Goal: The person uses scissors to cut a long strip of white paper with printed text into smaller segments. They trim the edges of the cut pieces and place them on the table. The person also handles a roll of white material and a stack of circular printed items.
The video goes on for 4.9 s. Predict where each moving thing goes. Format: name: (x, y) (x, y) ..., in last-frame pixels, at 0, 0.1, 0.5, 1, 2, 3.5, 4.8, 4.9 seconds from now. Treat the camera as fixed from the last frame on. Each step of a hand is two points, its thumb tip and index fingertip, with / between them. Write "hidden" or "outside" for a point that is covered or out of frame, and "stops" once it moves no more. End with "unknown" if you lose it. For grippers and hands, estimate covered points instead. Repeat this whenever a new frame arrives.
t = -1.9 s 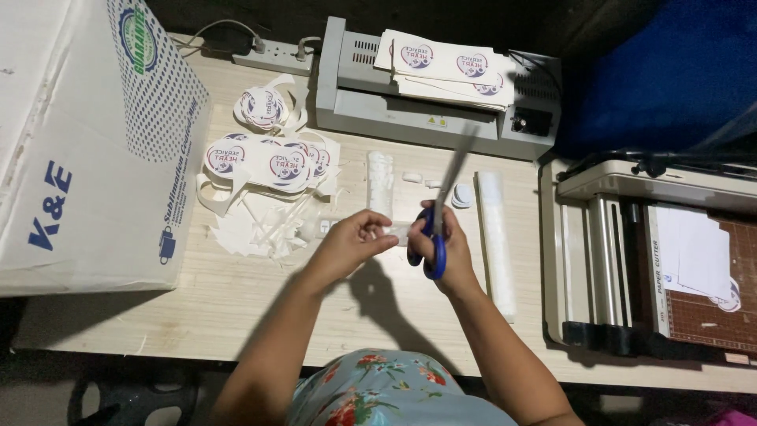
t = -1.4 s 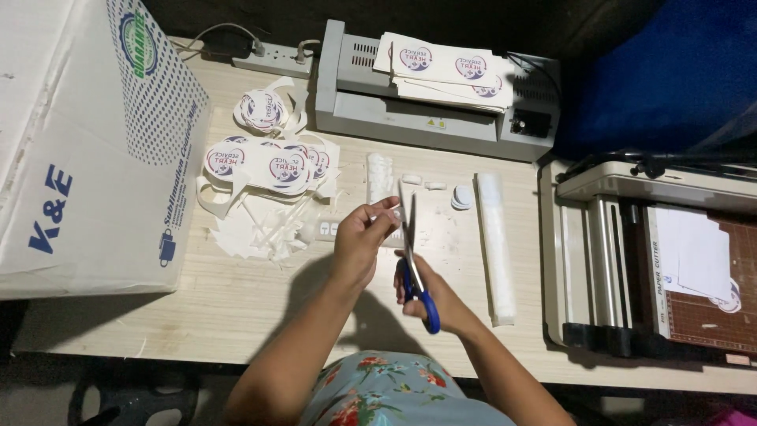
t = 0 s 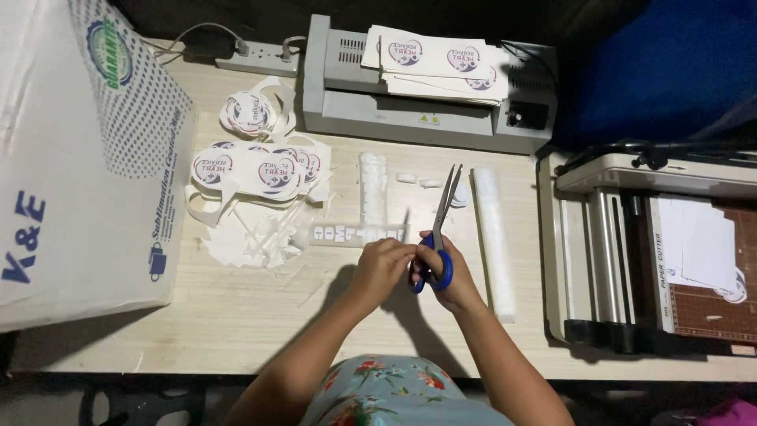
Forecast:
blue-handled scissors: (438, 231) (440, 232) (457, 212) (442, 235) (433, 238) (408, 280) (431, 267) (430, 265)
small translucent label piece: (409, 246) (414, 247) (426, 220) (414, 177) (399, 178) hidden hidden hidden
translucent COMPLETER strip: (355, 234) (355, 234) (355, 234) (355, 234) (355, 238) (383, 142) (415, 139) (411, 138)
left hand: (410, 257)/(417, 249) (410, 259)/(418, 250) (415, 224)/(420, 220) (401, 182)/(405, 180) (392, 281)/(381, 272) (396, 223)/(395, 177) (426, 212)/(424, 168) (425, 210)/(421, 167)
right hand: (421, 245)/(420, 235) (421, 247)/(422, 235) (436, 223)/(443, 212) (426, 248)/(437, 234) (407, 260)/(419, 237) (412, 329)/(389, 275) (437, 304)/(411, 266) (435, 302)/(409, 266)

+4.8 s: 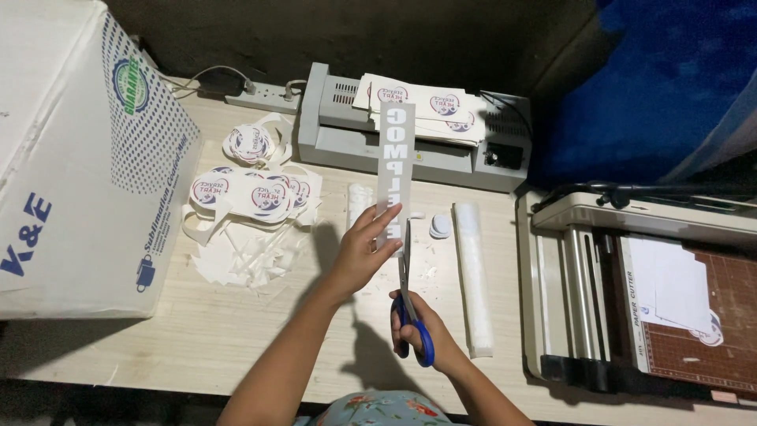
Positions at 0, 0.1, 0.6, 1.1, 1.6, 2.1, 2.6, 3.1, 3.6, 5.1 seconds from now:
blue-handled scissors: (405, 293) (404, 292) (408, 293) (413, 281) (411, 273) (398, 272) (388, 278) (391, 278) (399, 289) (399, 284)
translucent COMPLETER strip: (395, 178) (393, 177) (395, 175) (406, 187) (400, 207) (386, 221) (377, 242) (379, 257) (381, 253) (383, 264)
left hand: (402, 242)/(401, 202) (401, 240)/(399, 202) (404, 237)/(402, 197) (411, 248)/(414, 207) (403, 263)/(406, 225) (387, 277)/(392, 240) (371, 298)/(378, 260) (367, 317)/(377, 278) (383, 247)/(387, 218) (383, 262)/(394, 237)
right hand: (406, 327)/(388, 293) (404, 325)/(387, 294) (395, 319)/(395, 296) (401, 301)/(398, 283) (403, 291)/(393, 275) (386, 288)/(380, 274) (376, 294)/(375, 279) (380, 296)/(377, 279) (393, 320)/(384, 281) (379, 312)/(387, 279)

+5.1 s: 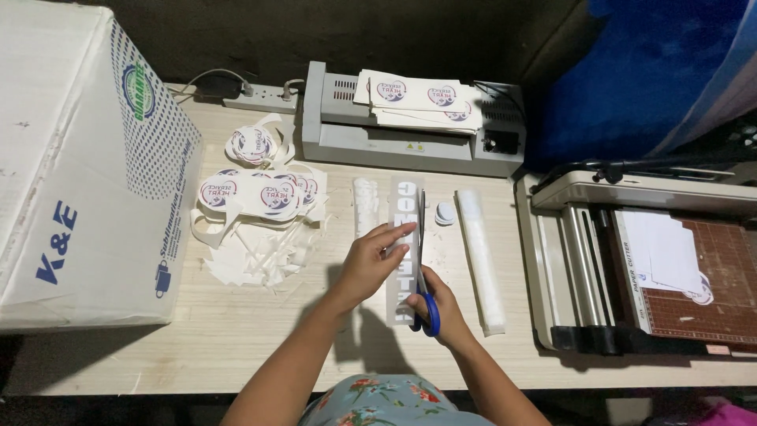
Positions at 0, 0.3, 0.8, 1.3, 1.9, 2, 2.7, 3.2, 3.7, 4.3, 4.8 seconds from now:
blue-handled scissors: (421, 270) (420, 269) (357, 267) (384, 214) (457, 221) (449, 228) (397, 299) (392, 284) (394, 288) (395, 287) (410, 272)
translucent COMPLETER strip: (406, 251) (402, 260) (339, 273) (339, 295) (362, 220) (355, 218) (357, 181) (355, 181) (360, 180) (371, 189) (388, 220)
left hand: (406, 249)/(415, 224) (405, 255)/(414, 232) (343, 269)/(347, 245) (336, 284)/(353, 275) (339, 252)/(344, 251) (378, 269)/(375, 265) (361, 233)/(368, 227) (374, 239)/(374, 226) (377, 240)/(378, 224) (380, 257)/(383, 245) (394, 282)/(398, 271)
right hand: (406, 297)/(407, 267) (409, 296)/(406, 270) (349, 287)/(347, 270) (367, 243)/(366, 214) (420, 233)/(433, 214) (413, 237)/(430, 222) (404, 338)/(385, 301) (393, 321)/(379, 291) (384, 320)/(384, 296) (386, 314)/(384, 293) (397, 293)/(394, 281)

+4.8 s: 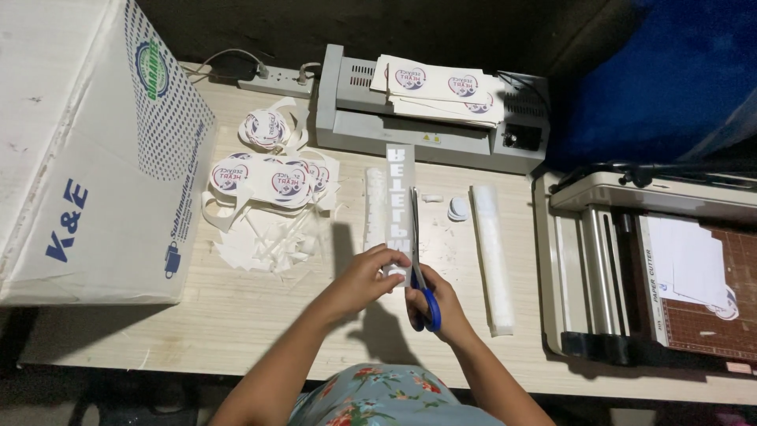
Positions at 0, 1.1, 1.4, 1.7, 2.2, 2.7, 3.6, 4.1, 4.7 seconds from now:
blue-handled scissors: (419, 267) (424, 256) (426, 256) (426, 257) (456, 230) (440, 224) (354, 271) (349, 270) (339, 282)
translucent COMPLETER strip: (400, 213) (407, 244) (410, 247) (412, 250) (415, 283) (357, 259) (264, 244) (254, 241) (248, 268)
left hand: (402, 278)/(407, 266) (407, 310)/(410, 302) (411, 314)/(414, 304) (412, 315)/(417, 306) (392, 325)/(395, 324) (396, 277)/(397, 246) (319, 219)/(318, 204) (309, 217)/(310, 205) (300, 245)/(300, 240)
right hand: (405, 289)/(402, 276) (415, 275)/(410, 261) (415, 273)/(411, 260) (416, 270)/(412, 260) (437, 250)/(440, 233) (412, 238)/(423, 220) (361, 312)/(342, 278) (347, 308)/(341, 282) (333, 314)/(335, 295)

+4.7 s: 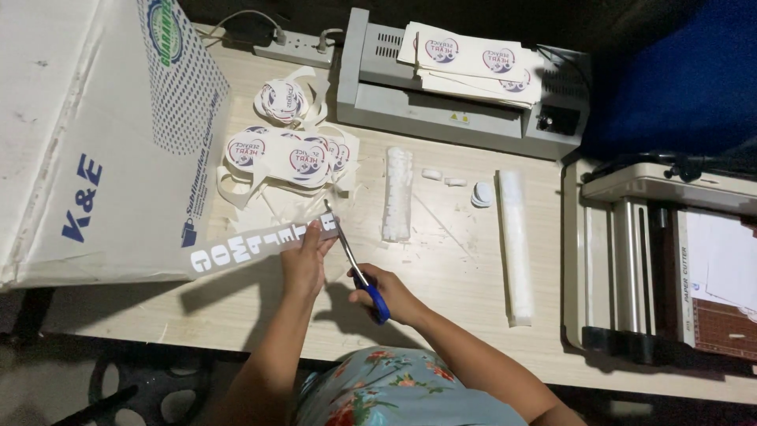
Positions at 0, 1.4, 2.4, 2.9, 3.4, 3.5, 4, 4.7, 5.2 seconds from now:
blue-handled scissors: (355, 265) (460, 233) (463, 227) (497, 242) (527, 249) (528, 249) (540, 260) (554, 203) (510, 169)
translucent COMPLETER strip: (263, 245) (415, 190) (412, 178) stops
long translucent COMPLETER strip with year: hidden (540, 225) (540, 225) (540, 225) (540, 225) (540, 225) (569, 219) (506, 207) (426, 220)
left hand: (316, 224)/(316, 219) (402, 235)/(381, 204) (417, 323)/(419, 290) (341, 280)/(328, 257) (465, 288)/(467, 273) (484, 287)/(488, 270) (510, 277)/(508, 253) (442, 234)/(450, 237) (381, 219)/(391, 221)
right hand: (349, 297)/(350, 277) (467, 259)/(471, 232) (453, 247)/(469, 224) (491, 267)/(497, 242) (519, 273)/(533, 254) (520, 273)/(535, 254) (516, 269)/(532, 260) (527, 215)/(549, 196) (480, 193)/(491, 172)

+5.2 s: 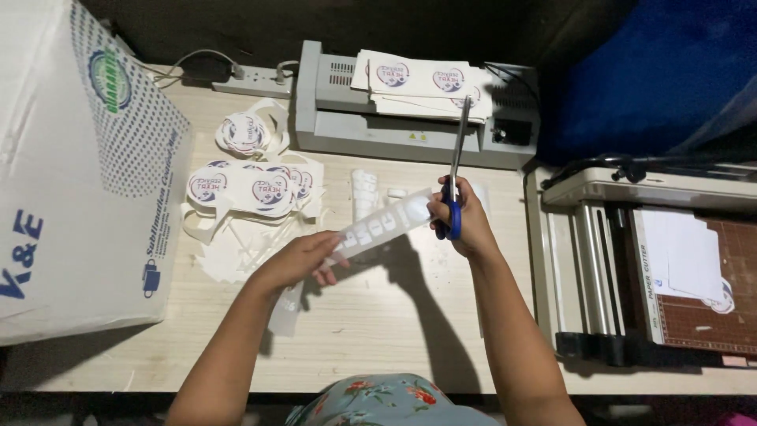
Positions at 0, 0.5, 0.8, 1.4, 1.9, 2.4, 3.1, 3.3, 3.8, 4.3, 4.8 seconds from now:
blue-handled scissors: (454, 178) (451, 193) (415, 269) (393, 265) (393, 265) (393, 267) (392, 272) (380, 280) (417, 233) (439, 223) (451, 221)
long translucent COMPLETER strip with year: (343, 245) (284, 226) (272, 212) (258, 236) (268, 238) (270, 232) (281, 225) (278, 226) (309, 233) (320, 238) (340, 239)
translucent piece with round logo: hidden hidden hidden hidden hidden hidden (404, 223) (386, 231) (384, 227) (397, 229) (414, 229)
left hand: (333, 239)/(346, 239) (376, 227)/(381, 225) (366, 211)/(368, 212) (371, 221)/(377, 219) (372, 223)/(378, 220) (371, 222)/(375, 215) (377, 230)/(380, 223) (369, 226)/(370, 218) (367, 233)/(367, 232) (381, 234)/(380, 230) (397, 237)/(396, 234)
right hand: (428, 204)/(438, 182) (416, 216)/(436, 192) (403, 315)/(408, 259) (389, 317)/(379, 261) (384, 315)/(381, 261) (375, 306)/(380, 271) (375, 305)/(381, 278) (380, 312)/(371, 290) (387, 259)/(398, 235) (410, 235)/(427, 222) (423, 232)/(440, 220)

